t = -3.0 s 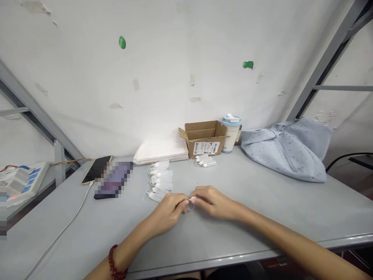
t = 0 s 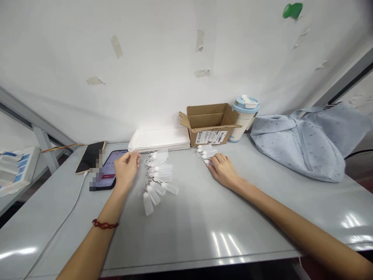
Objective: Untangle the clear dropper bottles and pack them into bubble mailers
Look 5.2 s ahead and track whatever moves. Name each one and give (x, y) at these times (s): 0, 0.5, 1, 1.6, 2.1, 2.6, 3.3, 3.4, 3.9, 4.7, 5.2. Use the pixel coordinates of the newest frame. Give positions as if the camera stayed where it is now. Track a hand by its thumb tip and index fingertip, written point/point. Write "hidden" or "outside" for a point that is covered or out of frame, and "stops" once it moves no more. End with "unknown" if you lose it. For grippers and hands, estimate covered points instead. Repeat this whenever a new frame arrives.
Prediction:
clear dropper bottle: (209, 163) (223, 170) (213, 172) (204, 172) (203, 173) (198, 176) (198, 183) (198, 182) (198, 183) (198, 185) (197, 190)
right hand: (209, 165)/(210, 164) (219, 176)/(218, 170) (211, 176)/(210, 173) (203, 175)/(204, 172) (203, 176)/(204, 172) (197, 177)/(198, 182) (200, 184)/(196, 185) (200, 184)/(196, 185) (200, 184)/(196, 185) (199, 186)/(196, 188) (198, 191)/(195, 195)

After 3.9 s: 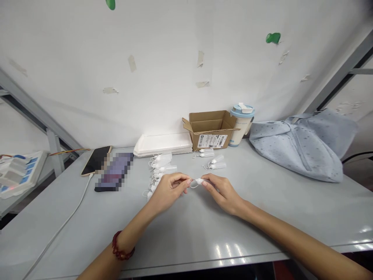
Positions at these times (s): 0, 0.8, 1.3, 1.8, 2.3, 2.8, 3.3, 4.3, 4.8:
clear dropper bottle: (202, 181) (201, 183) (201, 189) (201, 187) (201, 183) (166, 179) (164, 181) hidden hidden
clear dropper bottle: (219, 166) (219, 166) (219, 166) (219, 166) (219, 166) (219, 166) (215, 167) (204, 182) (203, 186)
left hand: (192, 181)/(194, 186) (192, 182)/(194, 188) (192, 189)/(196, 196) (192, 188)/(196, 191) (187, 181)/(187, 187) (158, 170)/(150, 181) (152, 167)/(148, 178) (187, 183)/(189, 178) (190, 184)/(192, 188)
right hand: (204, 182)/(199, 184) (203, 183)/(199, 187) (202, 188)/(199, 194) (203, 186)/(199, 191) (202, 188)/(200, 186) (214, 170)/(210, 166) (219, 172)/(214, 167) (205, 184)/(198, 182) (205, 185)/(198, 186)

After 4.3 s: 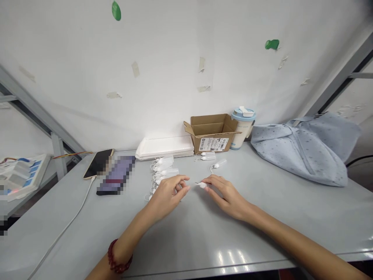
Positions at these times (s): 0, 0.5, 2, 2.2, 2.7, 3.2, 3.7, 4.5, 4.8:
clear dropper bottle: (206, 186) (206, 189) (206, 195) (204, 197) (173, 185) (166, 193) hidden hidden hidden
clear dropper bottle: (220, 164) (220, 164) (220, 164) (220, 164) (220, 164) (218, 172) (205, 186) (205, 187) (204, 191)
left hand: (189, 187)/(191, 181) (192, 188)/(194, 192) (195, 196)/(198, 204) (197, 198)/(198, 205) (164, 185)/(159, 193) (159, 187)/(155, 193) (177, 182)/(173, 183) (188, 188)/(187, 190) (190, 188)/(188, 190)
right hand: (207, 188)/(200, 185) (207, 189)/(200, 190) (204, 195)/(196, 198) (203, 197)/(195, 200) (219, 169)/(213, 163) (220, 174)/(214, 170) (208, 189)/(200, 184) (209, 190)/(201, 185) (208, 195)/(199, 188)

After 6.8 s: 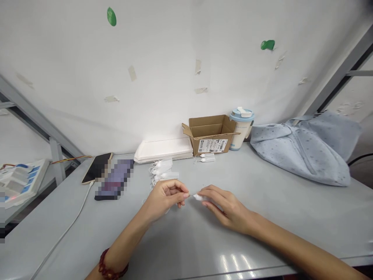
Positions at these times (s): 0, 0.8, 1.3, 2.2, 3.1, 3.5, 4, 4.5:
clear dropper bottle: (200, 198) (199, 200) (173, 179) (169, 181) hidden hidden hidden hidden
clear dropper bottle: (207, 159) (207, 159) (207, 159) (210, 166) (199, 187) (200, 190) stops
left hand: (191, 195)/(187, 195) (192, 199)/(189, 200) (160, 182)/(157, 181) (153, 176)/(152, 182) (181, 190)/(181, 195) stops
right hand: (206, 204)/(196, 196) (204, 205)/(193, 199) (210, 184)/(206, 172) (213, 171)/(210, 167) (205, 192)/(199, 185) (205, 195)/(198, 187) stops

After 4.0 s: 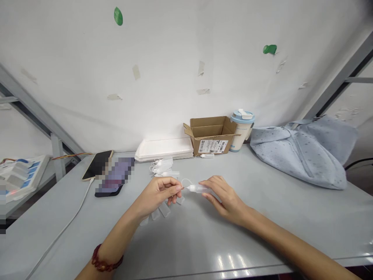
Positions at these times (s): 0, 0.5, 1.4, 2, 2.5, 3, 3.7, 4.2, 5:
clear dropper bottle: (199, 189) (199, 189) (199, 194) (188, 187) (168, 181) (167, 180) hidden hidden hidden
clear dropper bottle: (207, 156) (207, 156) (207, 156) (207, 156) (207, 156) (206, 158) (206, 186) (204, 190) (202, 193)
left hand: (183, 186)/(181, 195) (183, 186)/(182, 194) (188, 192)/(185, 199) (176, 185)/(174, 192) (160, 179)/(157, 186) (158, 169)/(156, 178) (186, 186)/(187, 190) (191, 190)/(188, 201) (193, 190)/(190, 204)
right hand: (206, 194)/(199, 187) (205, 195)/(198, 188) (206, 199)/(199, 194) (203, 195)/(198, 185) (211, 161)/(207, 155) (207, 162)/(207, 158) (204, 190)/(202, 187) (202, 195)/(200, 192) (202, 198)/(198, 195)

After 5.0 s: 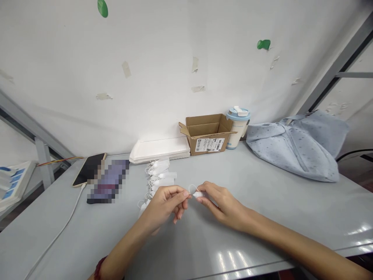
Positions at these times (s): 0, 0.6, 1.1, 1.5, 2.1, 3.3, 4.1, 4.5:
clear dropper bottle: (200, 194) (202, 194) (201, 195) (201, 196) (200, 198) (163, 192) hidden hidden
white bubble mailer: (160, 148) (160, 148) (160, 148) (160, 148) (160, 148) (160, 148) (157, 147) (166, 161)
left hand: (191, 191)/(188, 206) (189, 191)/(188, 205) (189, 191)/(186, 206) (192, 196)/(191, 205) (192, 199)/(193, 208) (146, 182)/(144, 192) (148, 167)/(148, 176) (132, 164)/(133, 160)
right hand: (200, 199)/(196, 196) (201, 198)/(197, 196) (201, 198)/(197, 196) (201, 200)/(197, 198) (200, 202)/(195, 201) (203, 192)/(199, 193) (180, 148)/(178, 151) (200, 170)/(193, 172)

